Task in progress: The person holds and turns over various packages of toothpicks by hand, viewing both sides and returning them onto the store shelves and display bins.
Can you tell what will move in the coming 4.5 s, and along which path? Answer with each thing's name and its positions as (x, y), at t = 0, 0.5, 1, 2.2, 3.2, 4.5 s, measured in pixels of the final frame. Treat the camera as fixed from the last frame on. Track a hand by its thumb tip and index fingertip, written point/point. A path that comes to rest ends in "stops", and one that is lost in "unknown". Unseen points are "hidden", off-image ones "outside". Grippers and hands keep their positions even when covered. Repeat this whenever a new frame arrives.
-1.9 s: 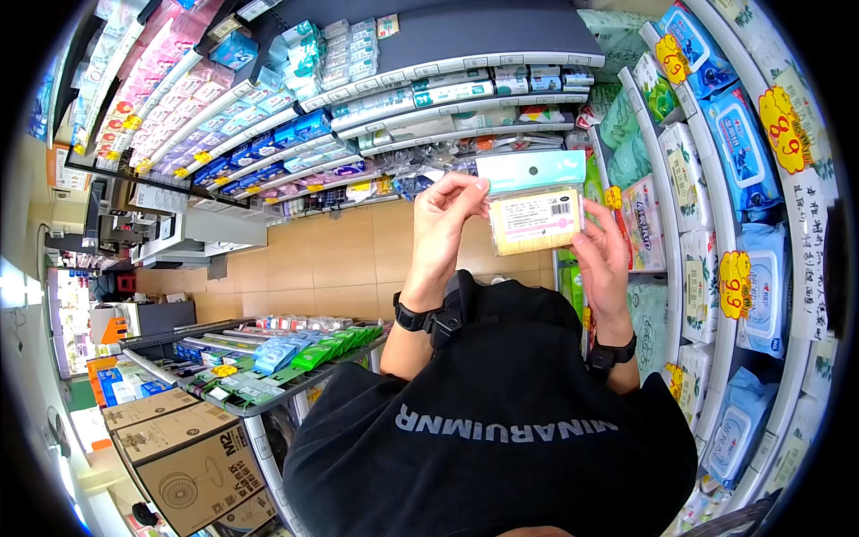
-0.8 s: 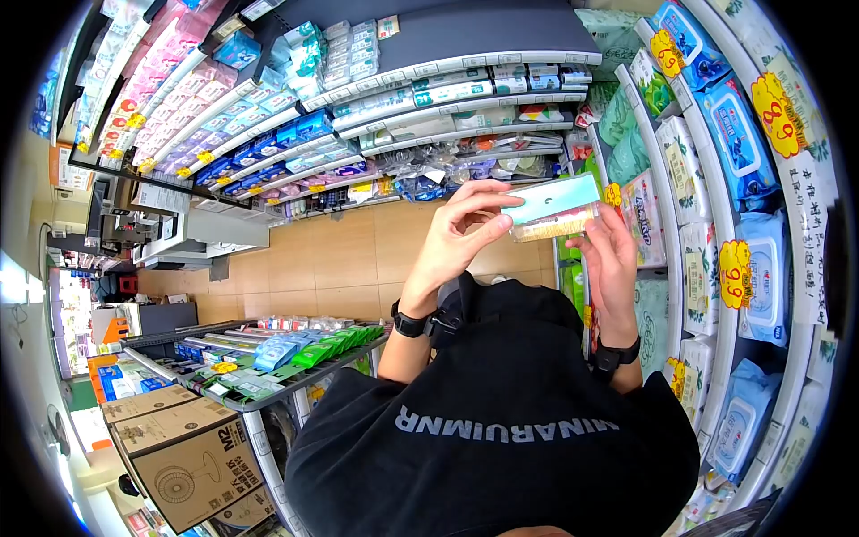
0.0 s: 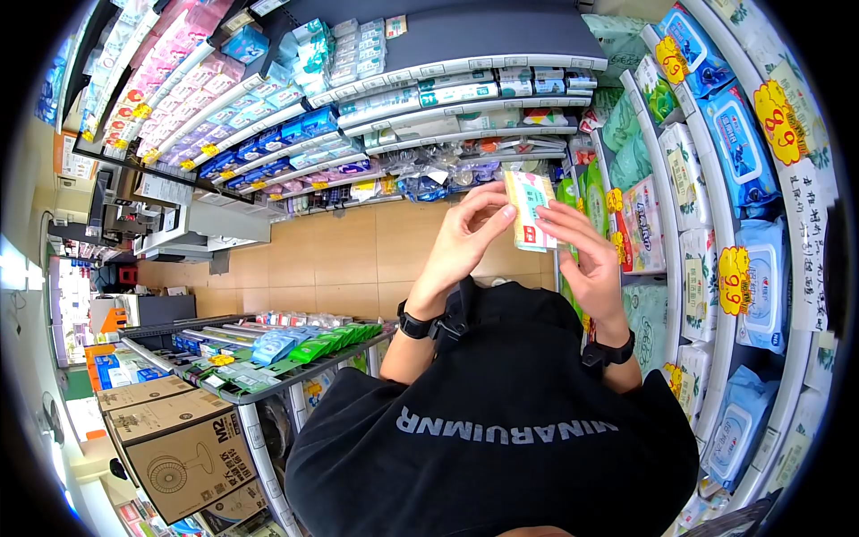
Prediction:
toothpick packet with light blue header: (532, 209) (498, 197) (446, 151) (390, 34) (397, 42) (397, 41)
left hand: (505, 207)/(515, 201) (480, 211)/(485, 201) (431, 166)/(439, 160) (373, 48)/(376, 45) (362, 46)/(362, 45) (346, 36)/(351, 28)
right hand: (564, 253)/(541, 225) (540, 215)/(539, 179) (479, 172)/(478, 147) (407, 39)/(410, 36) (408, 43)/(410, 40) (401, 20)/(399, 11)

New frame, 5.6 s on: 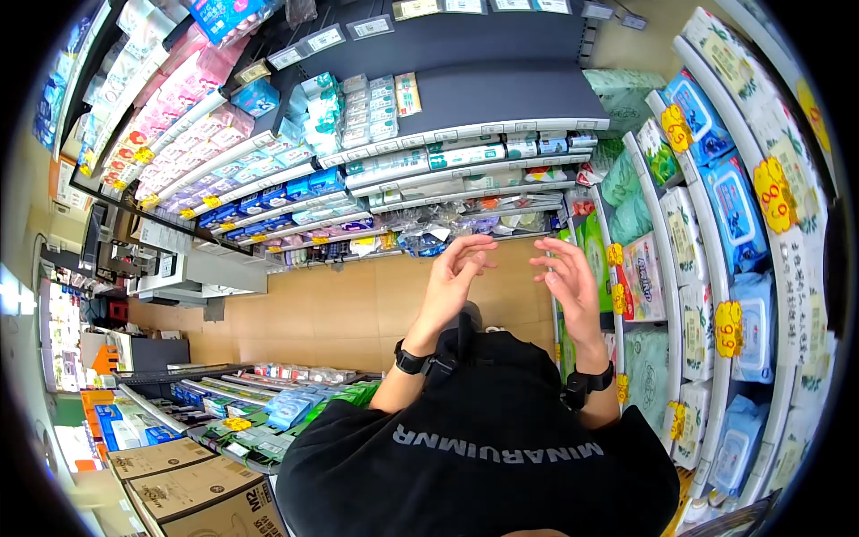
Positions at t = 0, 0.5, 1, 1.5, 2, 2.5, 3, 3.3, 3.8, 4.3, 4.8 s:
toothpick packet with light blue header: hidden hidden hidden (612, 516) (612, 516) (612, 516) (609, 517) (609, 517) (617, 527) outside (637, 527)
left hand: (482, 255)/(489, 240) (500, 309)/(512, 292) (537, 429)/(553, 416) (568, 510)/(583, 500) outside/(623, 536) (609, 535)/(625, 530) (603, 526)/(623, 528) (602, 525)/(622, 528) outside outside outside
right hand: (546, 276)/(547, 242) (553, 354)/(564, 316) (552, 476)/(577, 456) outside/(594, 531) outside outside (602, 534)/(607, 529) (602, 534)/(607, 528) outside outside (639, 533)/(639, 521)

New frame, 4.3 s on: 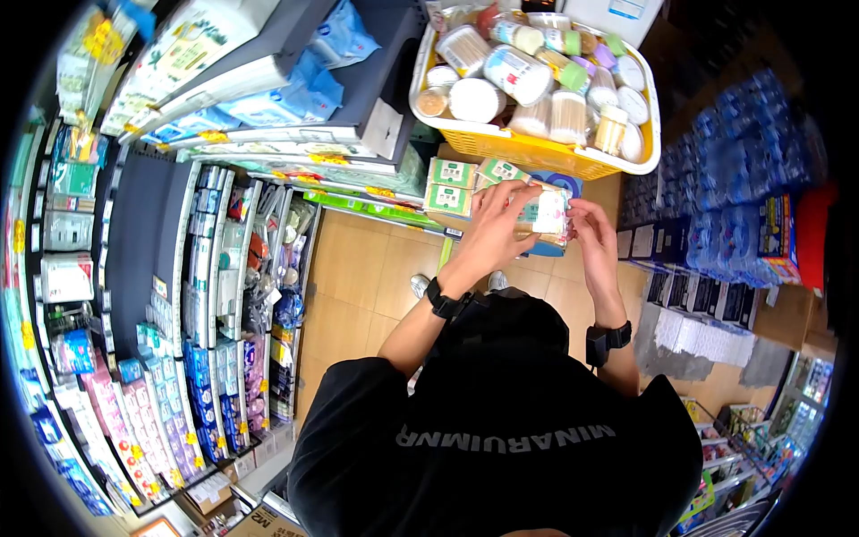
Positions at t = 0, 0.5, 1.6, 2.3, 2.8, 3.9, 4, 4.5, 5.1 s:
toothpick packet with light blue header: (542, 212) (431, 220) (213, 324) (201, 343) (201, 334) stops
left hand: (533, 239)/(541, 194) (419, 256)/(376, 209) (206, 353)/(184, 348) (195, 377)/(179, 369) (185, 365)/(176, 358) (171, 359)/(179, 355) stops
right hand: (577, 219)/(571, 205) (446, 216)/(433, 213) (205, 317)/(201, 309) (192, 335)/(190, 329) (194, 327)/(192, 321) stops

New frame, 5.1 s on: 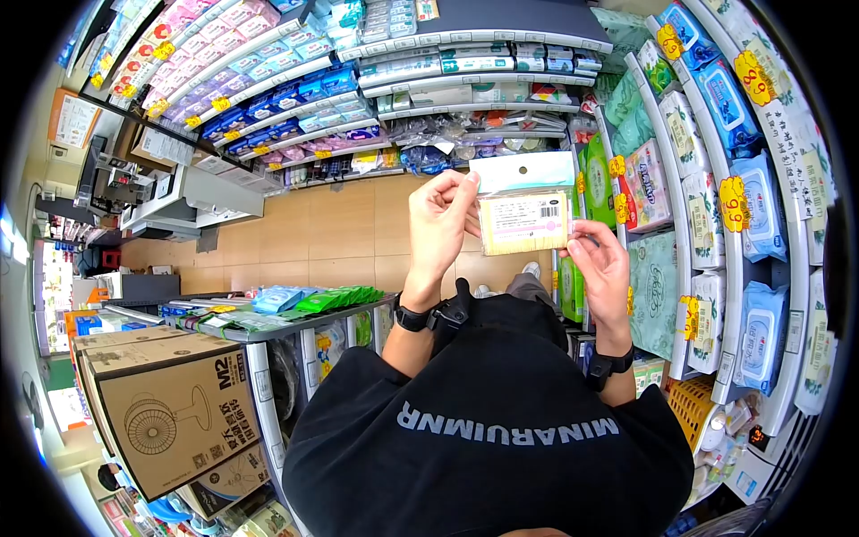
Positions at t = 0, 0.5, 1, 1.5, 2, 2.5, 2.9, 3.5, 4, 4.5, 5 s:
toothpick packet with light blue header: (523, 205) (526, 209) (541, 221) (539, 221) (525, 230) (503, 237) (499, 219) (466, 116) (449, 58) (445, 48) (434, 23)
left hand: (472, 176)/(481, 193) (478, 179)/(484, 197) (504, 203)/(505, 187) (511, 216)/(503, 187) (496, 219)/(492, 192) (475, 221)/(470, 199) (473, 210)/(471, 196) (451, 119)/(444, 108) (435, 60)/(430, 53) (433, 52)/(428, 44) (423, 26)/(420, 22)
right hand: (572, 244)/(570, 224) (572, 246)/(571, 227) (582, 246)/(580, 228) (592, 242)/(580, 233) (577, 250)/(568, 244) (537, 273)/(550, 236) (522, 259)/(527, 226) (492, 143)/(494, 123) (471, 75)/(473, 63) (464, 61)/(466, 54) (449, 29)/(452, 28)

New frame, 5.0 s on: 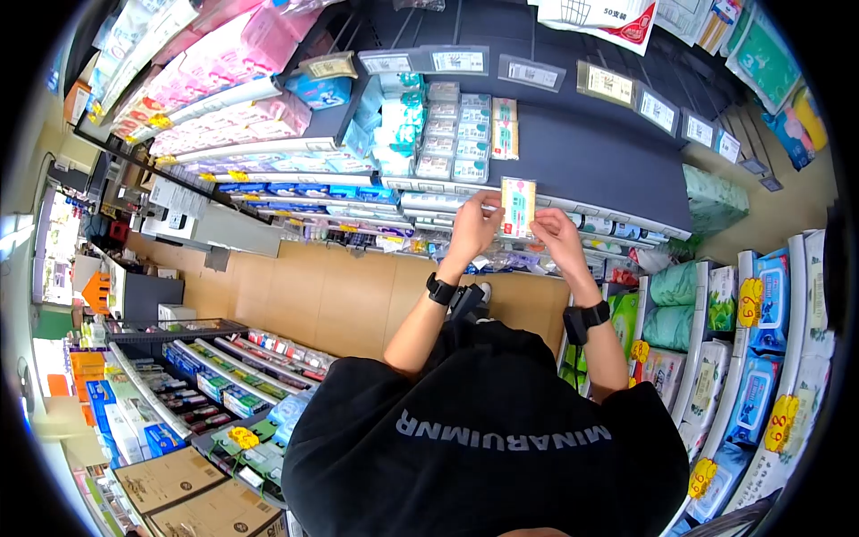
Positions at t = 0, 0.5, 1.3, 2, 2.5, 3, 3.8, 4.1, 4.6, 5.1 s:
toothpick packet with light blue header: (517, 208) (513, 159) (505, 165) stops
left hand: (502, 212)/(498, 198) (493, 158)/(489, 147) (512, 160)/(505, 134) (511, 166)/(504, 137) (511, 166)/(502, 137) (506, 165)/(496, 140) (470, 254)/(483, 236) (482, 304)/(493, 284) (491, 344)/(507, 321) (487, 414)/(503, 394)
right hand: (532, 224)/(536, 216) (523, 172)/(526, 168) (515, 177)/(522, 172) (514, 178)/(521, 159) (512, 179)/(521, 159) (525, 172)/(530, 154) (555, 275)/(557, 239) (561, 327)/(567, 282) (570, 379)/(582, 333) (546, 453)/(560, 418)

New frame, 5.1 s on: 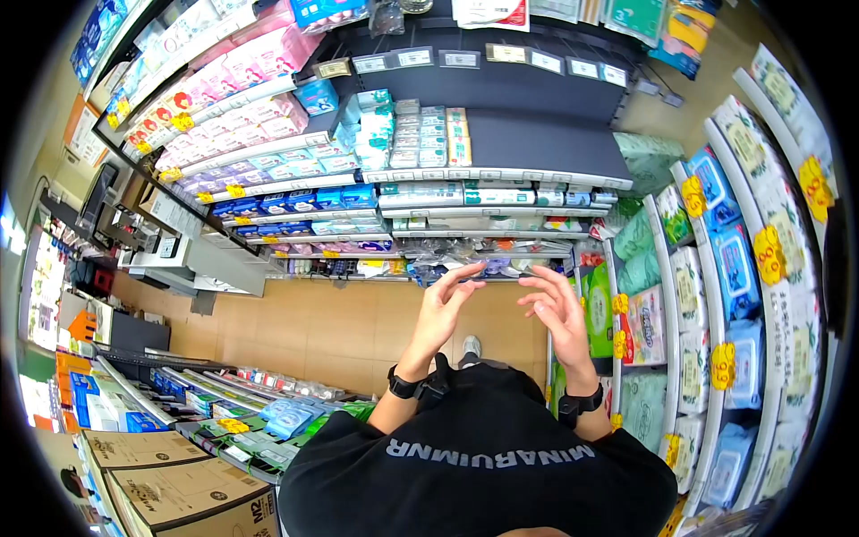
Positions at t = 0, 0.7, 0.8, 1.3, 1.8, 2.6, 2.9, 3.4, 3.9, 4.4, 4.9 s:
left hand: (471, 283)/(481, 266) (563, 432)/(577, 413) (577, 449)/(592, 433) (616, 522)/(629, 513) outside outside outside outside outside outside outside/(638, 531)
right hand: (536, 304)/(536, 269) (591, 473)/(610, 442) (598, 488)/(618, 460) outside/(634, 534) outside outside outside outside outside outside outside

